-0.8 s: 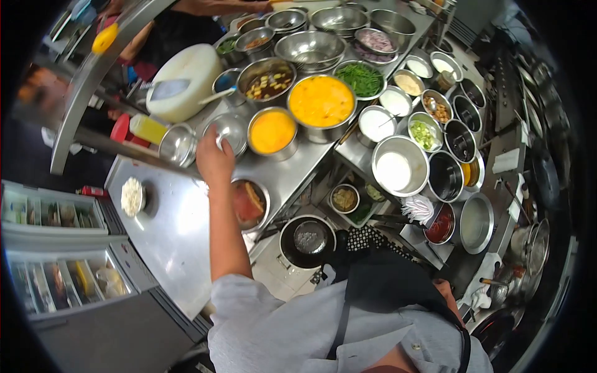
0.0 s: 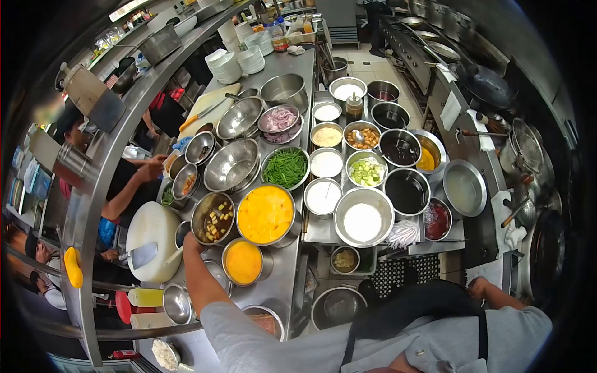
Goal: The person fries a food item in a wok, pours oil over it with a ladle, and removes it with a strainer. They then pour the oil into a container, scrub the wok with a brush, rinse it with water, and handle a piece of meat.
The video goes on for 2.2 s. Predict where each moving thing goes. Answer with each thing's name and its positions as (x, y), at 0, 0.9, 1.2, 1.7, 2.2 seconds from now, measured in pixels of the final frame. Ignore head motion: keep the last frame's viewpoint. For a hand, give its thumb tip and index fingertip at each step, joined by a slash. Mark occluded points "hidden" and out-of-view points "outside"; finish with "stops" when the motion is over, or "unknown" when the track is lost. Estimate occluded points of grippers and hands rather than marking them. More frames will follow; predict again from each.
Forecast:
reddish slab of meat: (264, 324) (261, 319) (267, 313) (262, 315) (260, 307)
left hand: (205, 240)/(201, 236) (271, 326)/(252, 321) (274, 323)/(256, 318) (269, 328)/(257, 325) (272, 317)/(251, 307)
right hand: (466, 291)/(470, 291) (459, 262)/(459, 263) (458, 264)/(458, 265) (465, 272)/(466, 273) (463, 270)/(465, 272)

